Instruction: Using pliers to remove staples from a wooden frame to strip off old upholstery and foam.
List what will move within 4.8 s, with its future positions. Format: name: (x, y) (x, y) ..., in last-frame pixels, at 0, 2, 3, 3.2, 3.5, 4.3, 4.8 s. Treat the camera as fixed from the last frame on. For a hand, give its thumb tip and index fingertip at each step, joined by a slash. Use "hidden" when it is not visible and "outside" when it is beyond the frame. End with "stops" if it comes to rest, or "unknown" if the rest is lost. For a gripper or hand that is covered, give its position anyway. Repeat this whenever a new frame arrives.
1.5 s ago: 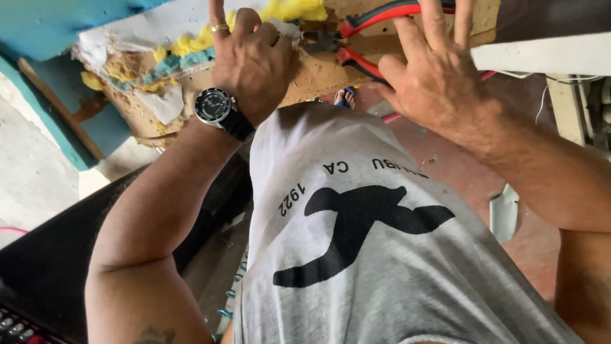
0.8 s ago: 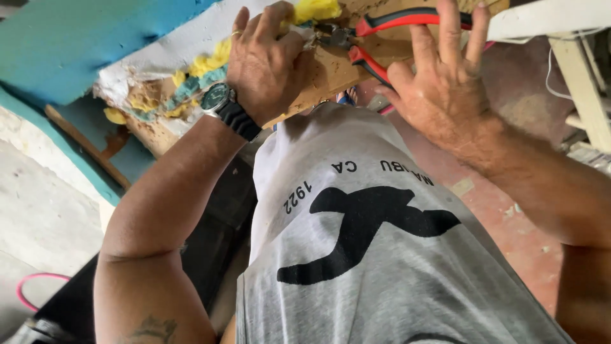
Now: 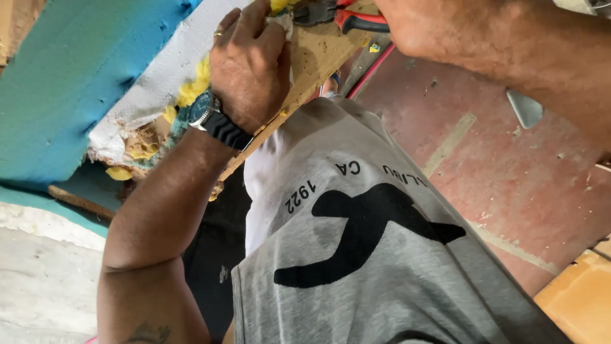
red and black pliers: (344, 11) (340, 10) outside outside outside (334, 28) (323, 25)
yellow and blue foam strip: (198, 84) (225, 70) (244, 20) (242, 35) (196, 87) (230, 50) (236, 38)
white upholstery fabric scrap: (284, 27) (294, 47) stops
left hand: (276, 35)/(273, 40) (271, 54)/(274, 62) (265, 19)/(250, 17) (292, 22)/(248, 30) (267, 38)/(254, 51) (208, 70)/(218, 80) (307, 115)/(307, 51)
right hand: (385, 26)/(364, 16) (391, 39)/(404, 19) outside outside outside (368, 53)/(369, 52) (343, 67)/(359, 58)

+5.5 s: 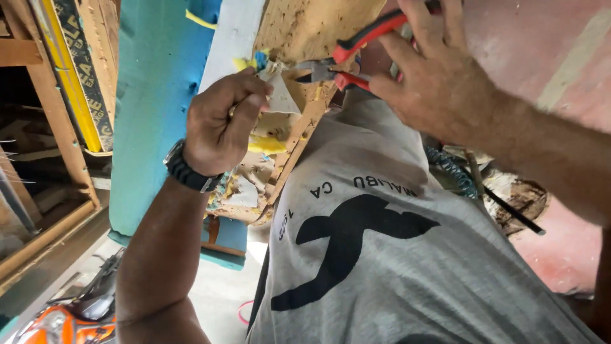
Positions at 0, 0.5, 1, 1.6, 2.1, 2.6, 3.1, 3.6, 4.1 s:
red and black pliers: (346, 65) (311, 38) (314, 40) (336, 69) (345, 71) (338, 94) (337, 109) (378, 124) (331, 59)
white upholstery fabric scrap: (277, 92) (271, 90) (257, 81) (262, 87) (262, 90) (290, 102) (296, 121) (277, 103) (271, 107)
left hand: (253, 95)/(265, 106) (271, 111)/(270, 120) (275, 118)/(277, 125) (269, 113)/(272, 125) (287, 120)/(286, 120) (298, 147)/(291, 162) (307, 175)/(303, 180) (295, 132)/(284, 133) (257, 133)/(265, 149)
right hand: (399, 66)/(392, 81) (356, 32)/(345, 28) (364, 12)/outside (360, 95)/(381, 72) (364, 95)/(390, 96) (367, 114)/(371, 95) (362, 101)/(363, 76) (391, 157)/(390, 109) (375, 70)/(350, 33)

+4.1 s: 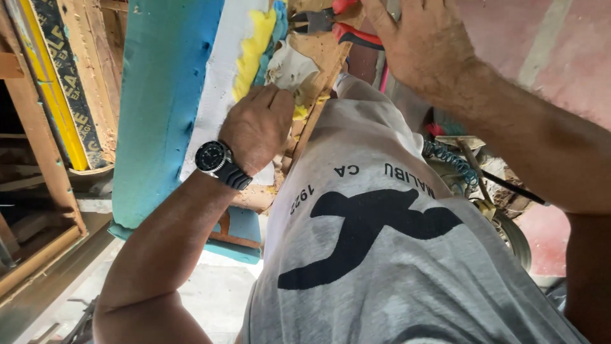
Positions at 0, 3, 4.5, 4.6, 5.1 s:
red and black pliers: (344, 19) (329, 60) outside (316, 0) (336, 53)
yellow and blue foam strip: (258, 53) (277, 37) (277, 37) (277, 40) (269, 42)
white upholstery fabric scrap: (290, 67) (317, 80) stops
left hand: (275, 99)/(285, 115) (268, 27)/(271, 31) (264, 37)/(268, 42) (266, 40)/(270, 45) (266, 45)/(258, 8)
right hand: (387, 28)/outside (351, 86)/(360, 59) (372, 2)/outside (390, 8)/outside (367, 68)/(354, 29)

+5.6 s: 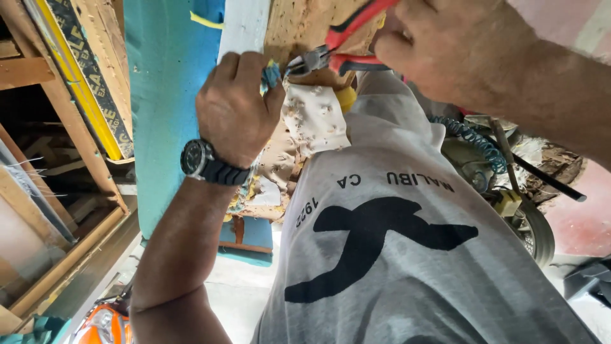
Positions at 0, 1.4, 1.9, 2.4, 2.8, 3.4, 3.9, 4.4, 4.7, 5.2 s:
red and black pliers: (339, 51) (339, 52) (336, 40) (337, 43) (338, 61) (384, 85) (365, 106) (390, 80) (352, 28) (338, 36)
yellow and blue foam strip: (270, 75) (269, 74) (273, 69) (271, 69) (271, 71) (282, 66) (271, 67) (262, 64) (256, 66) (276, 56)
left hand: (262, 80)/(262, 66) (262, 83)/(266, 76) (272, 79)/(273, 74) (268, 76)/(267, 73) (269, 78)/(272, 60) (279, 81)/(279, 66) (272, 86)/(276, 74) (277, 81)/(277, 70) (267, 87)/(271, 78) (282, 51)/(259, 56)
right hand: (421, 31)/(412, 32) (393, 86)/(400, 41) (380, 63)/(372, 6) (394, 56)/(379, 4) (348, 89)/(374, 41) (396, 127)/(424, 90) (388, 145)/(397, 102) (423, 108)/(427, 103) (375, 87)/(402, 43) unknown

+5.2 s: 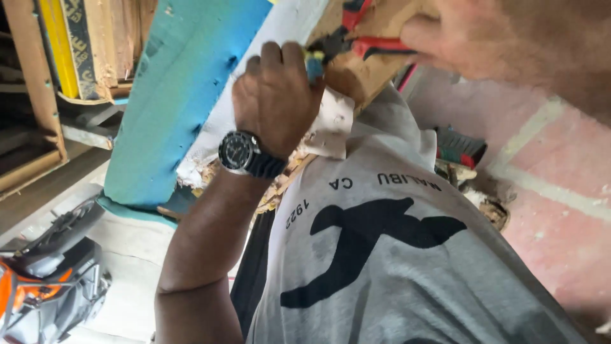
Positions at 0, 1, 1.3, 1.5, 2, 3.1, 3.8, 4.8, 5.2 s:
red and black pliers: (375, 68) (347, 73) (344, 87) (330, 108) (408, 83) (367, 62) (367, 74) (354, 69) (364, 86)
yellow and blue foam strip: (312, 65) (295, 73) (286, 86) (258, 129) (309, 78) (280, 82) (290, 100) stops
white upholstery fabric scrap: (330, 122) (330, 122) (330, 122) (330, 122) (330, 122) (330, 122) (325, 123) (314, 141) (320, 149)
left hand: (320, 63)/(295, 60) (287, 99)/(288, 108) (271, 109)/(277, 116) (251, 63)/(253, 72) (293, 93)/(302, 78) (327, 143)/(338, 116) (320, 149)/(311, 147) (328, 187)/(323, 182) (337, 190)/(332, 188)

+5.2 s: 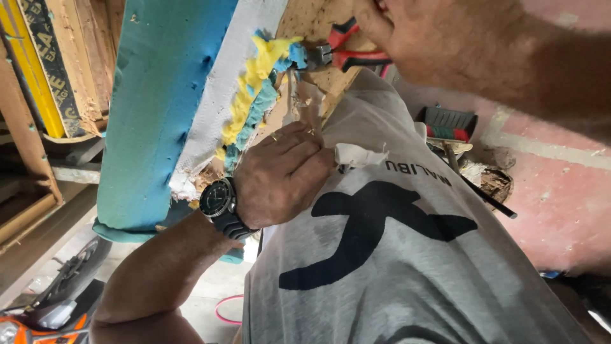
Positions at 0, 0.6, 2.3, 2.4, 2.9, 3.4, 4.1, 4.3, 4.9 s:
red and black pliers: (345, 58) (358, 78) hidden (364, 77) (372, 107) (377, 73) (362, 110) (357, 115) (377, 93)
white upholstery fabric scrap: (313, 119) (309, 101) (306, 87) (307, 87) (282, 90) (295, 87) (311, 82) stops
left hand: (337, 157)/(332, 157) (309, 161)/(307, 153) (312, 111)/(319, 105) (311, 113)/(318, 106) (264, 111)/(271, 113) (315, 82)/(318, 63) (292, 109)/(299, 94) stops

